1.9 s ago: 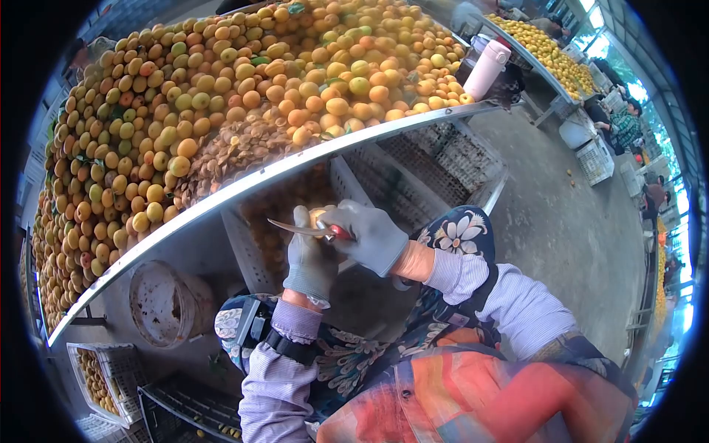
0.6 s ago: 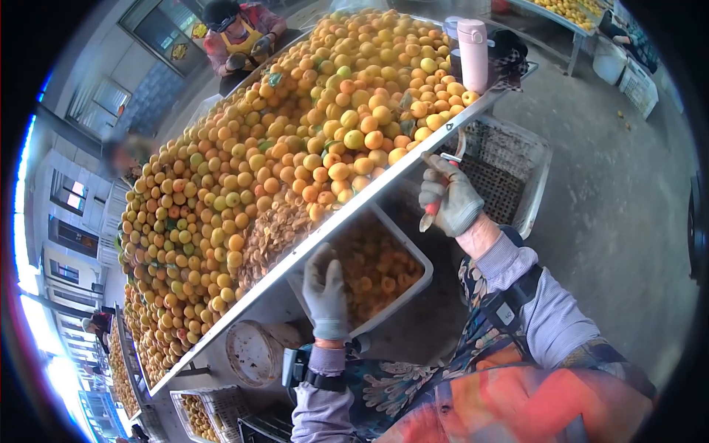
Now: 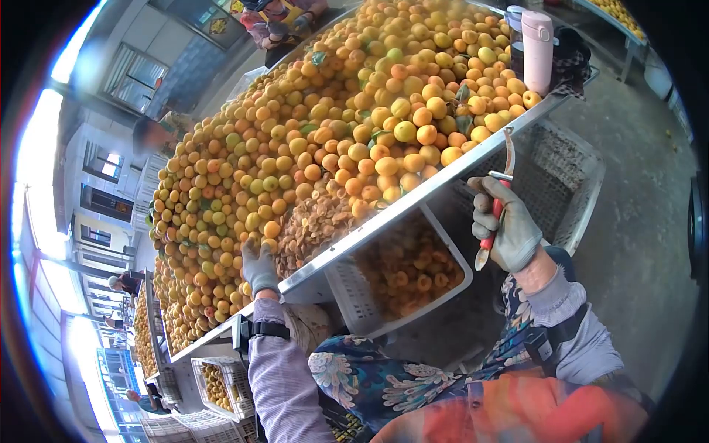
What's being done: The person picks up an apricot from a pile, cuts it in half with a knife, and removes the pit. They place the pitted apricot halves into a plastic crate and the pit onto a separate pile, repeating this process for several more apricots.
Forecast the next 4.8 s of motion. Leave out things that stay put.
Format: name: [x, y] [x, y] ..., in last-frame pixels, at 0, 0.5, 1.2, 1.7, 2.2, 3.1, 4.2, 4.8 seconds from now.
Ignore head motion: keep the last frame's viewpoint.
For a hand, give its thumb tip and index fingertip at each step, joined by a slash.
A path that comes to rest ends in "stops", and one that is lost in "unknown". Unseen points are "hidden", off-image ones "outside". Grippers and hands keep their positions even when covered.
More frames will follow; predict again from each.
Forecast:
red-handled curved knife: [500, 196] [480, 202] [403, 284] [400, 296] [397, 284] [401, 288] [394, 289] [420, 273]
yellow apricot: [262, 248] [258, 249] [366, 289] [368, 293] [367, 289] [376, 284] [376, 282] [379, 288]
left hand: [264, 243]/[252, 237] [253, 244]/[249, 240] [372, 302]/[364, 267] [372, 312]/[370, 275] [366, 307]/[370, 271] [368, 291]/[377, 268] [375, 281]/[382, 273] [380, 294]/[377, 272]
right hand: [490, 180]/[475, 185] [465, 194]/[453, 200] [402, 301]/[407, 300] [398, 311]/[408, 303] [394, 298]/[400, 293] [391, 303]/[394, 300] [383, 306]/[389, 303] [399, 286]/[401, 286]

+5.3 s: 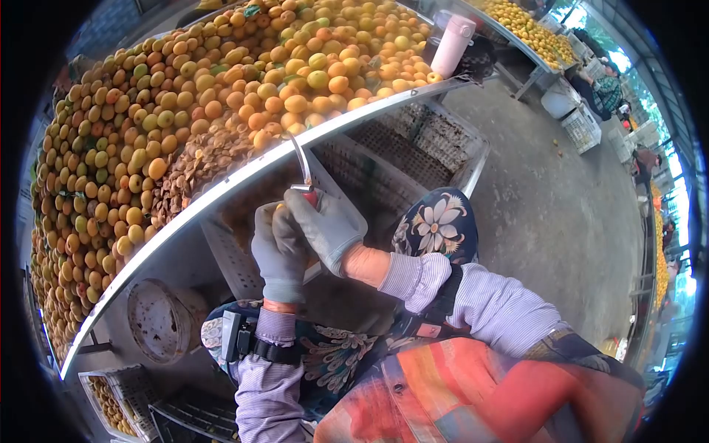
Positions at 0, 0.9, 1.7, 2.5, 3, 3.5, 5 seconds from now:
red-handled curved knife: [309, 190] [314, 201] [334, 171] [331, 157] [361, 154] [354, 151] [355, 127]
yellow apricot: [284, 210] [282, 224] [285, 214] [314, 223] [317, 222] [317, 225] hidden
left hand: [285, 210]/[286, 208] [242, 214]/[271, 206] [282, 213]/[280, 198] [325, 229]/[318, 204] [324, 229]/[314, 200] [325, 225]/[313, 199] [210, 110]/[197, 90]
right hand: [289, 198]/[286, 208] [293, 222]/[293, 209] [313, 178]/[313, 167] [293, 165]/[292, 157] [336, 141]/[340, 146] [327, 143]/[330, 142] [331, 127]/[333, 131]

